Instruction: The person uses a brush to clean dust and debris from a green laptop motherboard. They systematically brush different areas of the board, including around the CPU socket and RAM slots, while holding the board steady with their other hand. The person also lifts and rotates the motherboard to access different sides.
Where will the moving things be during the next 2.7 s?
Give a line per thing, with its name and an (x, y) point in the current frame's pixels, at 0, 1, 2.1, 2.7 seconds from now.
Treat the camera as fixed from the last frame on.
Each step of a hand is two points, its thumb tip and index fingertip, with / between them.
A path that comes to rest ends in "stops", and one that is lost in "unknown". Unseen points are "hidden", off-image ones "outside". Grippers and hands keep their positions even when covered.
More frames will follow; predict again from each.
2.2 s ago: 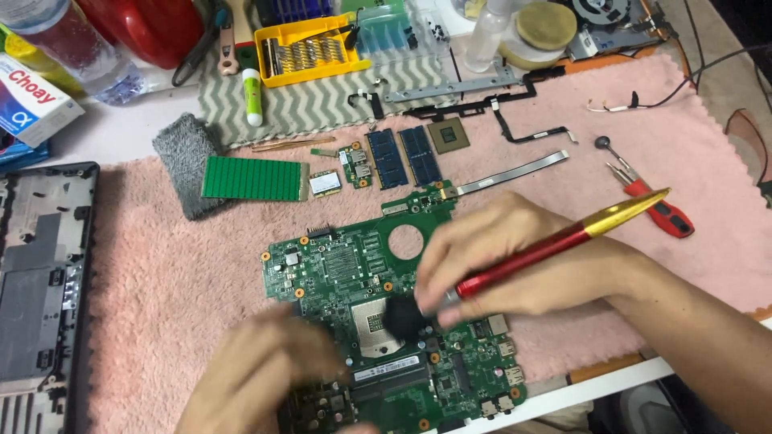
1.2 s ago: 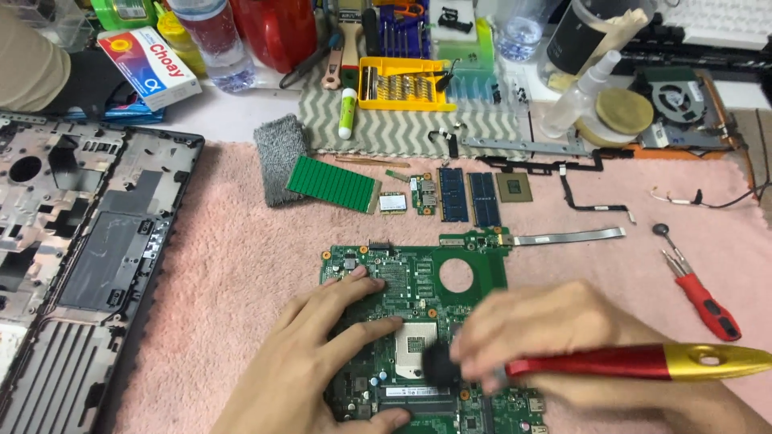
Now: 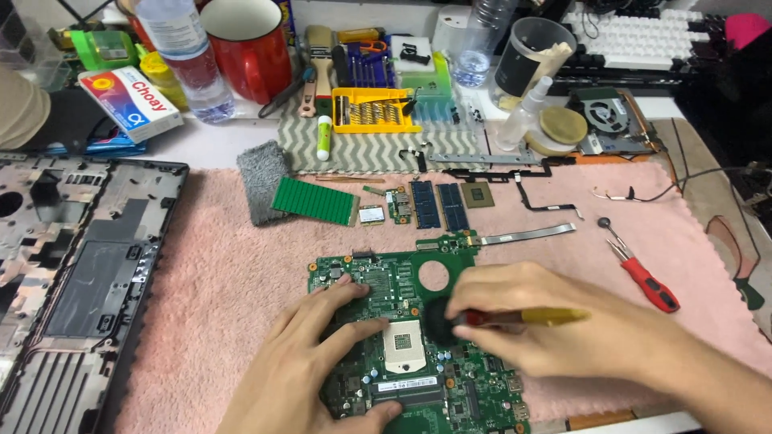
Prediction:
red and gold handled brush: (501, 318) (492, 287) (525, 282) (481, 306)
right hand: (465, 334)/(457, 331) (454, 321)/(447, 318) (479, 312)/(467, 302) (456, 338)/(446, 326)

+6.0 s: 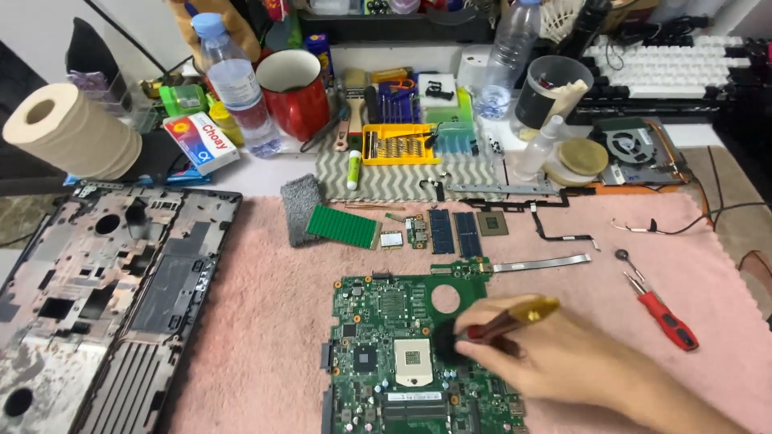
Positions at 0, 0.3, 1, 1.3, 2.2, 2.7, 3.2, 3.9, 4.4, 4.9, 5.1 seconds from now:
red and gold handled brush: (495, 328) (503, 320) (524, 319) (521, 325) (467, 365) (445, 342) (464, 342) (491, 334) (567, 322) (548, 334) (546, 342)
right hand: (464, 348)/(462, 344) (470, 342)/(471, 337) (483, 338)/(492, 347) (500, 338)/(506, 348) (437, 368)/(452, 364) (436, 367)/(472, 370) (460, 366)/(491, 385) (507, 353)/(524, 357) (522, 339)/(519, 352) (508, 353)/(518, 357) (509, 364)/(516, 368)

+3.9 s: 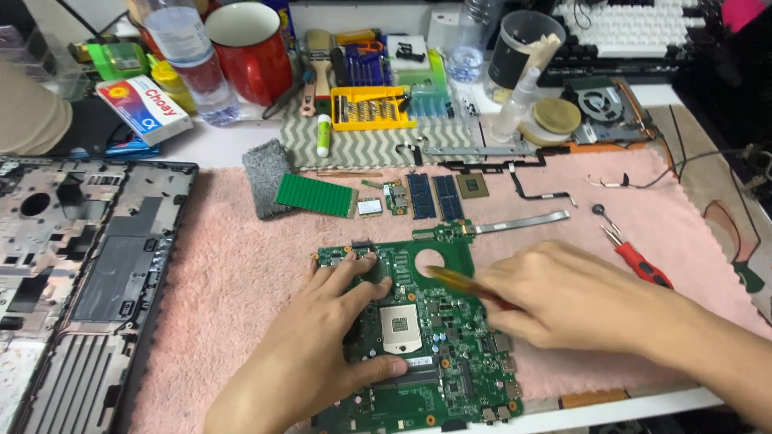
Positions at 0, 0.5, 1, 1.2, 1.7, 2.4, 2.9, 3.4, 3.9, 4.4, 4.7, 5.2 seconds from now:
red and gold handled brush: (473, 291) (549, 270) (530, 285) (528, 294) (595, 263) (450, 316) (460, 317) (493, 295) (484, 307) (435, 310) (430, 298) (478, 316)
right hand: (490, 309)/(508, 311) (506, 291)/(502, 306) (492, 307)/(501, 312) (493, 319)/(499, 324) (502, 285)/(492, 277) (416, 341)/(435, 340) (436, 342)/(454, 346) (463, 317)/(482, 338) (436, 331)/(453, 331) (427, 333)/(459, 336) (427, 319)/(460, 320) (459, 338)/(481, 337)

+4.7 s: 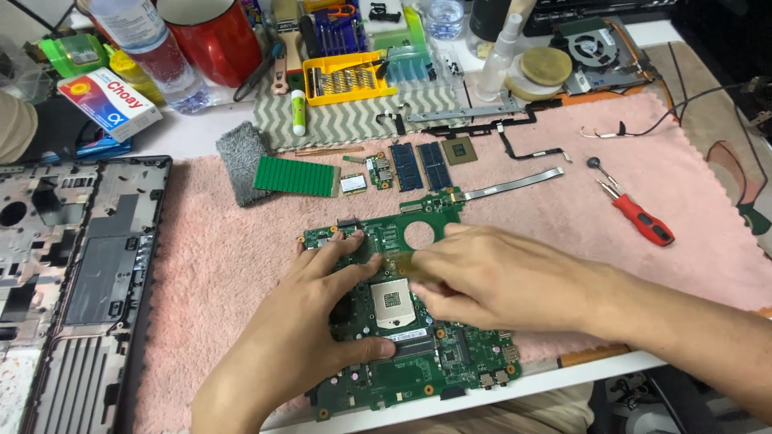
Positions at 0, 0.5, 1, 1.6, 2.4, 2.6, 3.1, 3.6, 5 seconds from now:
red and gold handled brush: (416, 272) (468, 285) (540, 288) (487, 317) (644, 244) (645, 259) (631, 263) (545, 290) (601, 405)
right hand: (414, 294)/(449, 293) (450, 310)/(473, 307) (451, 315)/(437, 291) (439, 333)/(443, 328) (536, 263)/(527, 240) (552, 263)/(548, 232) (535, 277)/(545, 230) (461, 301)/(450, 276) outside/(485, 414)

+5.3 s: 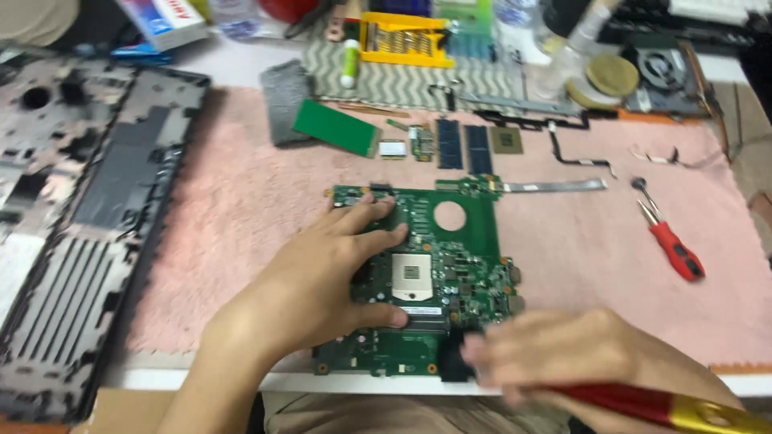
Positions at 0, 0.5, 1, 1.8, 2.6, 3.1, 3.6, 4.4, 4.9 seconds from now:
red and gold handled brush: (603, 395) (565, 406) (635, 354) (644, 309) (526, 235) (520, 307) (516, 316) (554, 302) (474, 332)
right hand: (518, 413)/(491, 402) (489, 412)/(464, 398) (519, 337)/(503, 298) (527, 280)/(517, 260) (470, 253)/(459, 271) (469, 320)/(480, 341) (470, 344)/(484, 380) (508, 317)/(513, 346) (453, 336)/(442, 313)

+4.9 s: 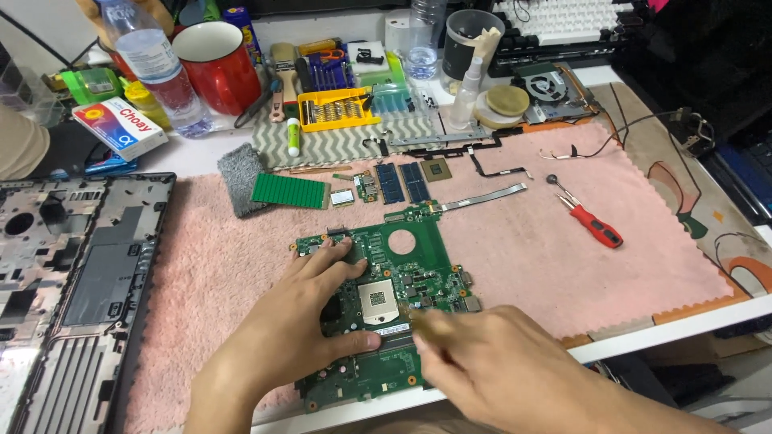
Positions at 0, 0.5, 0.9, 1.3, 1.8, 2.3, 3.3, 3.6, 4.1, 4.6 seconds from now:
red and gold handled brush: (437, 338) (532, 315) (487, 317) (522, 302) (541, 326) (564, 319) (569, 284) (532, 310) (533, 281) (581, 246)
left hand: (379, 347)/(364, 266) (377, 348)/(365, 269) (378, 347)/(365, 269) (378, 348)/(364, 269) (378, 348)/(364, 269) (378, 349)/(363, 268) (376, 348)/(366, 270) (377, 350)/(367, 269) (376, 352)/(366, 269) (356, 264)/(344, 250)
right hand: (418, 345)/(407, 328) (471, 334)/(469, 345) (459, 346)/(487, 372) (472, 310)/(479, 331) (473, 324)/(473, 334) (496, 322)/(490, 329) (500, 316)/(486, 330) (483, 327)/(493, 348) (488, 297)/(480, 309) (531, 244)/(522, 262)

